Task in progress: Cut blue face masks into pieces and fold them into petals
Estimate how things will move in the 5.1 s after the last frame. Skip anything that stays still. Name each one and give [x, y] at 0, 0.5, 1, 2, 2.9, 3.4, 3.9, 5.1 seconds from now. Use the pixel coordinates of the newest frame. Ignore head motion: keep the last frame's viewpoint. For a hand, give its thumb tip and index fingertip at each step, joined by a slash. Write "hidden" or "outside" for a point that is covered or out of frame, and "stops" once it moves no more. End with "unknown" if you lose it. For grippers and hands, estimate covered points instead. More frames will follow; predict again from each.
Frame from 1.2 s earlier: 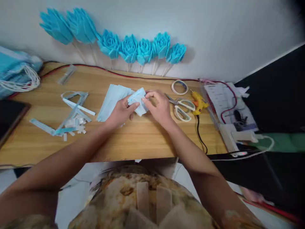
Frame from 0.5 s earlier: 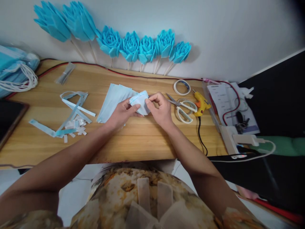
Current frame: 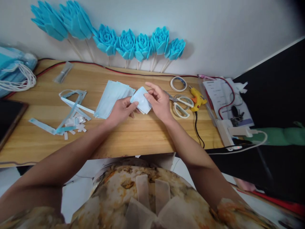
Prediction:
folded blue mask pieces: [142, 101] [140, 108] [147, 117] [141, 116] [151, 108] [148, 110] [149, 116] [149, 116]
trimmed blue and white mask sheet: [111, 99] [111, 99] [111, 99] [111, 99] [111, 99] [111, 99] [118, 100] [113, 92]
left hand: [143, 102]/[139, 107] [140, 101]/[135, 102] [148, 115]/[143, 107] [143, 105]/[136, 105] [147, 130]/[149, 112] [149, 126]/[150, 115] [115, 104]/[114, 100] [108, 82]/[105, 87]
right hand: [144, 93]/[144, 84] [141, 97]/[137, 85] [153, 100]/[153, 98] [145, 108]/[147, 107] [157, 102]/[153, 99] [143, 126]/[148, 104] [145, 122]/[145, 108] [147, 119]/[150, 88]

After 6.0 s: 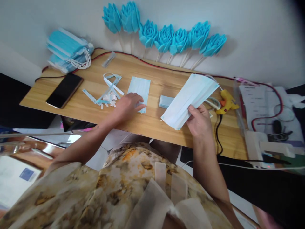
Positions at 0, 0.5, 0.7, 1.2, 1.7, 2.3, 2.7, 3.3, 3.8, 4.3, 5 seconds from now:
trimmed blue and white mask sheet: [190, 101] [186, 99] [183, 91] [181, 70] [167, 86] [166, 82] [164, 79] [182, 81] [182, 80] [177, 75] [173, 82]
left hand: [143, 104]/[141, 103] [136, 92]/[138, 90] [169, 93]/[172, 91] [176, 67]/[168, 73] [165, 73]/[157, 84] [162, 62]/[162, 73] [155, 57]/[158, 67] [171, 90]/[168, 85] [165, 78]/[158, 81] [157, 64]/[146, 72] [152, 66]/[149, 71]
right hand: [187, 105]/[185, 103] [184, 100]/[180, 99] [185, 92]/[179, 92] [191, 64]/[183, 75] [178, 77]/[180, 91] [184, 74]/[177, 86] [172, 80]/[169, 89] [195, 69]/[183, 76] [199, 69]/[191, 74] [193, 70]/[192, 85] [187, 71]/[182, 82]

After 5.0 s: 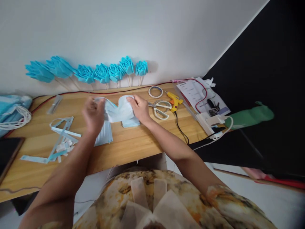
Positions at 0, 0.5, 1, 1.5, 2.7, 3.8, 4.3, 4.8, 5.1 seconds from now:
trimmed blue and white mask sheet: [117, 111] [114, 120] [118, 117] [110, 106] [94, 120] stops
white tape roll: [155, 92] [155, 92] [155, 92] [154, 91] [123, 102] [102, 55] [85, 36] [84, 37] [91, 44]
left hand: [99, 99]/[98, 104] [86, 90]/[102, 98] [121, 117]/[118, 117] [111, 103]/[109, 103] [107, 102]/[117, 104] [97, 71]/[111, 82] [63, 47]/[101, 60] [94, 54]/[110, 56] [115, 75]/[124, 70]
right hand: [129, 95]/[132, 102] [126, 99]/[133, 107] [133, 93]/[134, 101] [155, 97]/[155, 96] [126, 124]/[127, 114] [110, 95]/[102, 87] [103, 82]/[97, 78] [117, 73]/[105, 61] [112, 66]/[91, 48]

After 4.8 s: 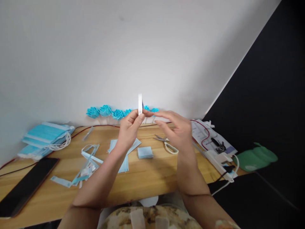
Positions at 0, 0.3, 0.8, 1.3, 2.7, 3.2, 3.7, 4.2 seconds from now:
white tape roll: [141, 106] [145, 108] [146, 117] [129, 129] [127, 128] [126, 129] [125, 128] [123, 129]
left hand: [146, 113]/[150, 113] [152, 121]/[154, 118] [153, 124]/[154, 124] [134, 135]/[138, 139] [130, 135]/[134, 137] [131, 135]/[133, 139] [129, 135]/[132, 140] [127, 135]/[130, 143]
right hand: [154, 120]/[150, 116] [152, 118]/[148, 113] [152, 117]/[148, 120] [137, 122]/[137, 124] [133, 119]/[133, 128] [128, 124]/[135, 132] [124, 128]/[133, 134] [123, 133]/[130, 136]

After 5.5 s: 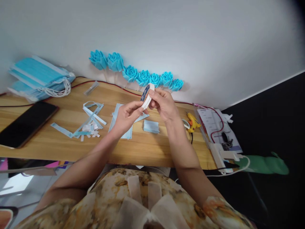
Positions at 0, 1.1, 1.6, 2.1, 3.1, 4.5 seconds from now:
right hand: [148, 88]/[148, 99] [144, 88]/[145, 101] [152, 77]/[150, 93] [142, 91]/[146, 100] [151, 79]/[149, 93] [139, 92]/[146, 102]

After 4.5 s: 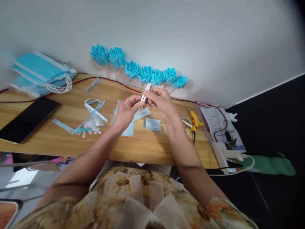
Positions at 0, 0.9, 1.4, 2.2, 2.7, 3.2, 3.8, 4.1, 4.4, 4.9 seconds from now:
white tape roll: [146, 94] [151, 96] [145, 97] [146, 88] [148, 93] [152, 98] [156, 103] [157, 104] [160, 103] [165, 105]
white tape roll: hidden hidden hidden hidden hidden hidden hidden hidden [155, 103] [149, 98]
left hand: [147, 102]/[146, 103] [149, 106]/[148, 105] [144, 101]/[144, 109] [146, 101]/[145, 104] [149, 106]/[147, 105] [153, 112]/[148, 112] [157, 117]/[154, 118] [158, 118]/[156, 118] [157, 116]/[154, 115] [144, 100]/[143, 103]
right hand: [141, 88]/[148, 98] [152, 76]/[150, 90] [142, 85]/[149, 100] [140, 93]/[142, 99] [152, 85]/[147, 92] [153, 102]/[151, 104] [155, 114]/[151, 112] [156, 114]/[153, 114] [155, 114]/[153, 115] [167, 109]/[160, 109]

